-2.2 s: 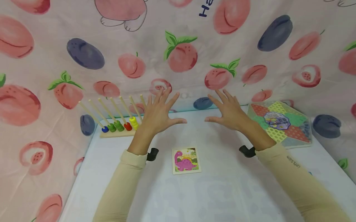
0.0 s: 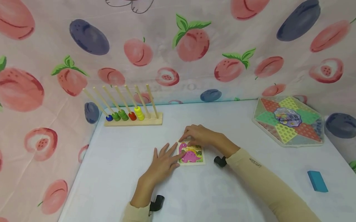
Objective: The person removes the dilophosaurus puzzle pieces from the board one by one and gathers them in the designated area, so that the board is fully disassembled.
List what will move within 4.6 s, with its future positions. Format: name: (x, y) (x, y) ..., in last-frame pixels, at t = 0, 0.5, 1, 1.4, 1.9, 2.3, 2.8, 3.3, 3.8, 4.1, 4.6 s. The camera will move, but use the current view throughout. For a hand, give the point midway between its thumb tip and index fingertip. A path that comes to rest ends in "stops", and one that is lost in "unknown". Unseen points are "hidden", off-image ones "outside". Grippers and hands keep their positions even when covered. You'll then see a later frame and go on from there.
puzzle piece with pink dinosaur head: (184, 146) (184, 146) (184, 142) (183, 142) (186, 139) (203, 131) (209, 132) (211, 130) stops
right hand: (184, 144) (184, 140) (184, 139) (183, 141) (186, 137) (202, 129) (209, 131) (210, 130) (210, 130) (211, 130) (205, 129)

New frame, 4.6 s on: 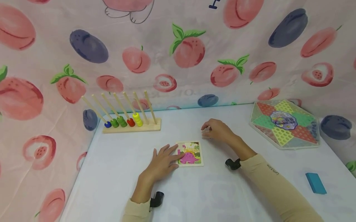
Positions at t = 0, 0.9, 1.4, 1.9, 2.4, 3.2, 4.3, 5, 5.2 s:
cream puzzle piece with pink tab: (189, 146) (188, 145) (188, 145) (188, 145) (189, 142) (198, 132) (219, 131) stops
right hand: (203, 133) (185, 148) (185, 148) (185, 148) (185, 145) (197, 134) (220, 131) stops

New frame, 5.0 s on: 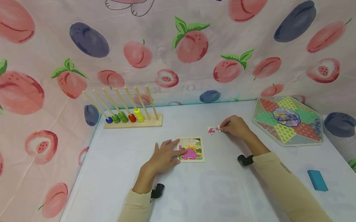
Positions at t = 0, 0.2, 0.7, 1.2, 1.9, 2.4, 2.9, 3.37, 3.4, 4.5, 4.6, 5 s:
right hand: (221, 128) (222, 129) (222, 127) (216, 122) (198, 142) (196, 146) stops

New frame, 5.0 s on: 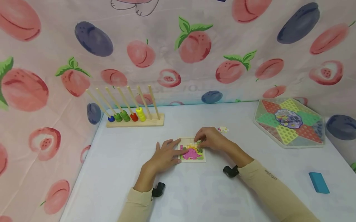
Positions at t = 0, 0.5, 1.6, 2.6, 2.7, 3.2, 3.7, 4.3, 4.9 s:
puzzle piece with brown and green corner: (199, 141) (208, 130) (234, 128) stops
right hand: (197, 145) (208, 131) (235, 129) (235, 128) (236, 127) (237, 126) (228, 124) (195, 140) (188, 150)

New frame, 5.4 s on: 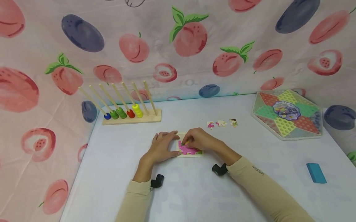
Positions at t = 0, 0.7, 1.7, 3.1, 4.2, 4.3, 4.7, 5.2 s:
puzzle piece with pink dinosaur neck: (182, 144) (183, 143) (187, 137) (211, 134) (211, 135) (211, 135) hidden hidden
right hand: (185, 145) (185, 145) (190, 140) (212, 134) (213, 133) (212, 133) (202, 132) (191, 141)

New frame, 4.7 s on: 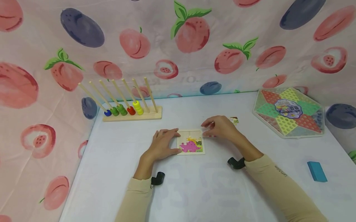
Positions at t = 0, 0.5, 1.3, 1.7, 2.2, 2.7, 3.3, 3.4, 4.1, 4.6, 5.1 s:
puzzle piece with pink back and yellow spikes: (191, 142) (191, 142) (192, 142) (192, 141) (192, 142) (206, 133) (224, 134) stops
right hand: (203, 130) (192, 139) (191, 143) (191, 143) (189, 143) (204, 130) (224, 131) (225, 132) (225, 131) (225, 130) (225, 127)

